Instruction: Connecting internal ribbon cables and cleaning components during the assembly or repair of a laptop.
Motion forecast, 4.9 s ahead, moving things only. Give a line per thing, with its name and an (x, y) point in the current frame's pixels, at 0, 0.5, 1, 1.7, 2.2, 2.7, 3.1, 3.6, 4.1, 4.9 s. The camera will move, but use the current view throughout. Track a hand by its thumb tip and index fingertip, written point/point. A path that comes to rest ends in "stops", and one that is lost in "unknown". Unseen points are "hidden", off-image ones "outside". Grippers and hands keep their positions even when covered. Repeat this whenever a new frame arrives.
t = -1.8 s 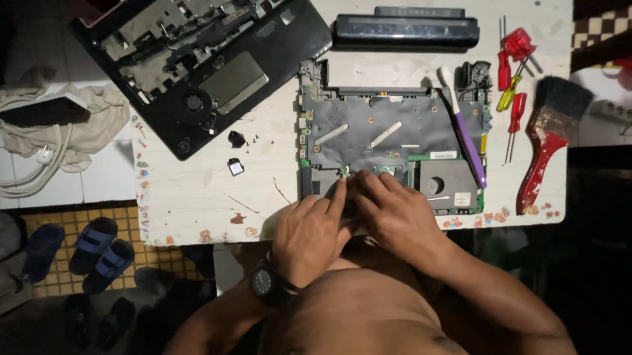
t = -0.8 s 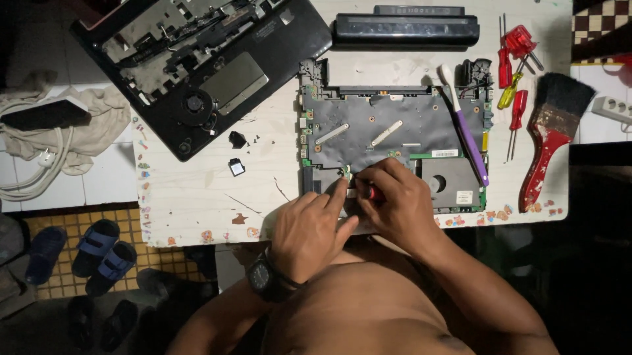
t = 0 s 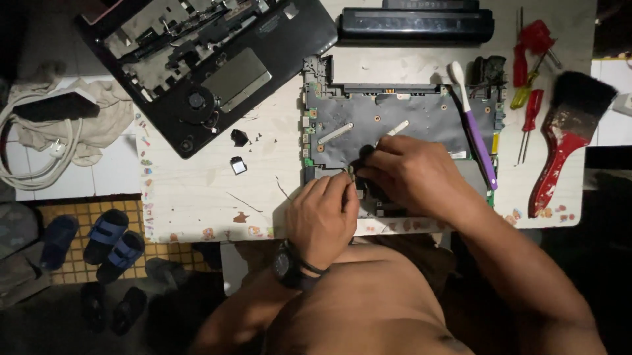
screwdriver with thick red and black handle: (418, 162) (444, 138) (440, 140) (444, 136) (438, 135) (435, 134) (435, 132) (433, 137) stops
left hand: (352, 185)/(350, 183) (350, 184)/(349, 179) (349, 190)/(348, 174) (349, 187)/(348, 177) (349, 198)/(345, 173) stops
right hand: (369, 171)/(374, 167) (363, 166)/(377, 170) (367, 164)/(371, 171) (370, 169)/(375, 176) (363, 171)/(372, 174) (366, 172)/(372, 173) (361, 176)/(372, 176) stops

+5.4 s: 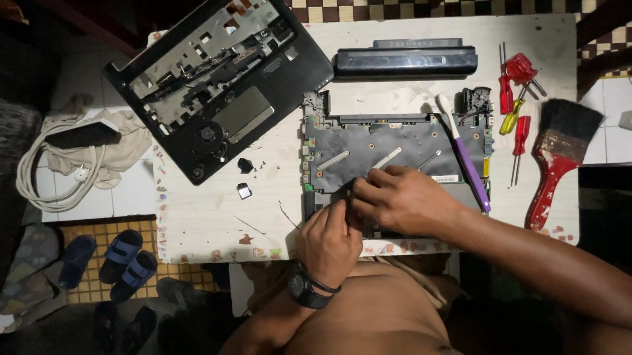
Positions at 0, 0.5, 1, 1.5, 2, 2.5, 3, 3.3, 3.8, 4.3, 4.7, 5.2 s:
screwdriver with thick red and black handle: (423, 165) (422, 164) (422, 165) (457, 198) (445, 193) hidden hidden hidden hidden hidden (458, 267) (414, 235)
left hand: (346, 219)/(345, 202) (345, 218)/(345, 203) (346, 216)/(345, 203) (344, 215)/(346, 201) (347, 215)/(350, 202) (351, 228)/(366, 211) (344, 229)/(365, 205) (342, 229)/(355, 212) (344, 231)/(350, 216) (346, 240)/(341, 218) (342, 234)/(328, 216) (339, 231)/(328, 216)
right hand: (357, 204)/(361, 200) (359, 203)/(363, 201) (357, 202)/(360, 200) (390, 226)/(364, 203) (385, 221)/(353, 198) (418, 254)/(392, 221) (413, 268)/(397, 228) (403, 268)/(378, 227) (394, 263)/(373, 223) (427, 275)/(408, 240) (440, 259)/(440, 254) (408, 230)/(404, 224)

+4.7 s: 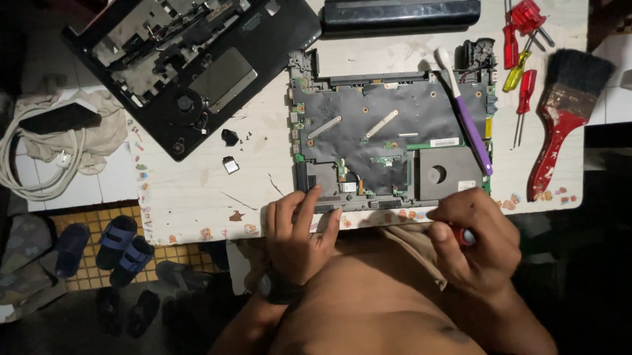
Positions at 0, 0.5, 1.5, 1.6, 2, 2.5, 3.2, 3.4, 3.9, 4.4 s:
screwdriver with thick red and black handle: (458, 233) (411, 202) (394, 205) (393, 204) (391, 201) (385, 209) (385, 215) (382, 217) (386, 209) (385, 207)
right hand: (439, 225)/(439, 221) (404, 198)/(400, 192) (378, 201)/(385, 197) (376, 201)/(381, 198) (381, 199)/(387, 194) (366, 218)/(385, 215) (372, 221)/(386, 217) (370, 222)/(376, 216) (378, 217)/(371, 207) (376, 213)/(376, 206)

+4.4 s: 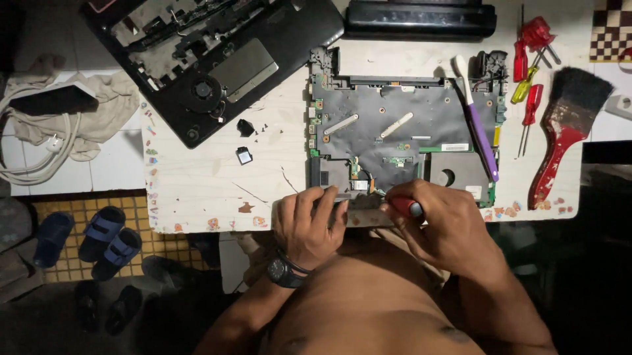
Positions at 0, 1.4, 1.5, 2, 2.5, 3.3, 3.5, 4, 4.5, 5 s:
purple and white toothbrush: (476, 118) (476, 118) (476, 118) (476, 118) (473, 112) (533, 98) (508, 106) (499, 104) (486, 111) (358, 104)
screwdriver with thick red and black handle: (400, 203) (401, 203) (402, 203) (544, 200) (489, 153) (535, 148) (519, 154) (510, 149) (524, 164) hidden
right hand: (390, 209)/(391, 201) (384, 205)/(387, 201) (385, 204)/(388, 199) (537, 206)/(541, 189) (467, 152)/(492, 160) (523, 142)/(537, 159) (508, 156)/(523, 170) (501, 159)/(513, 156) (502, 156)/(513, 168) (379, 143)/(393, 141)

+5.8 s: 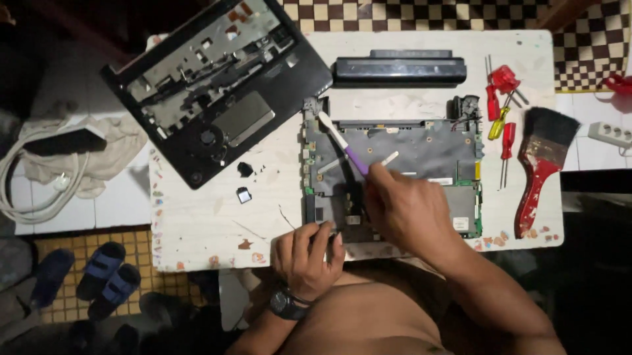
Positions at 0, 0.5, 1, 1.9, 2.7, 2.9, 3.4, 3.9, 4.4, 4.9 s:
purple and white toothbrush: (349, 151) (365, 164) (390, 156) (399, 170) (441, 162) (424, 171) (434, 182) (451, 188) (484, 203) (484, 208)
screwdriver with thick red and black handle: hidden (390, 205) (414, 193) (431, 208) (459, 198) (447, 209) (461, 218) (475, 223) (501, 234) (513, 249)
right hand: (371, 187)/(380, 187) (387, 202)/(397, 207) (403, 199)/(415, 195) (418, 214)/(427, 213) (450, 198)/(463, 209) (440, 214)/(455, 218) (448, 216)/(460, 230) (465, 227)/(474, 233) (491, 240)/(498, 235) (496, 243)/(507, 252)

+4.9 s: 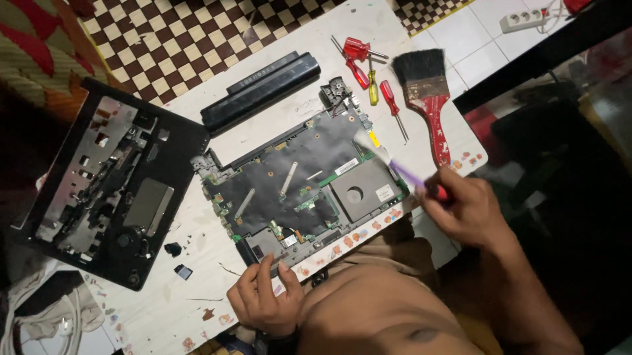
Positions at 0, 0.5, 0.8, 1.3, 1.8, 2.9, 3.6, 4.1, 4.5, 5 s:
purple and white toothbrush: (398, 169) (388, 186) (397, 180) (415, 178) (428, 179) (409, 180) (381, 183) (378, 199) (374, 209) (384, 224)
screwdriver with thick red and black handle: (439, 192) (434, 203) (446, 198) (462, 194) (482, 193) (461, 191) (433, 196) (433, 205) (429, 208) (434, 210)
right hand: (423, 194)/(437, 197) (418, 209)/(436, 211) (430, 206)/(434, 202) (443, 196)/(463, 204) (455, 197)/(462, 198) (437, 197)/(452, 200) (412, 201)/(422, 200) (414, 213)/(417, 212) (410, 219)/(413, 217) (415, 225)/(419, 219)

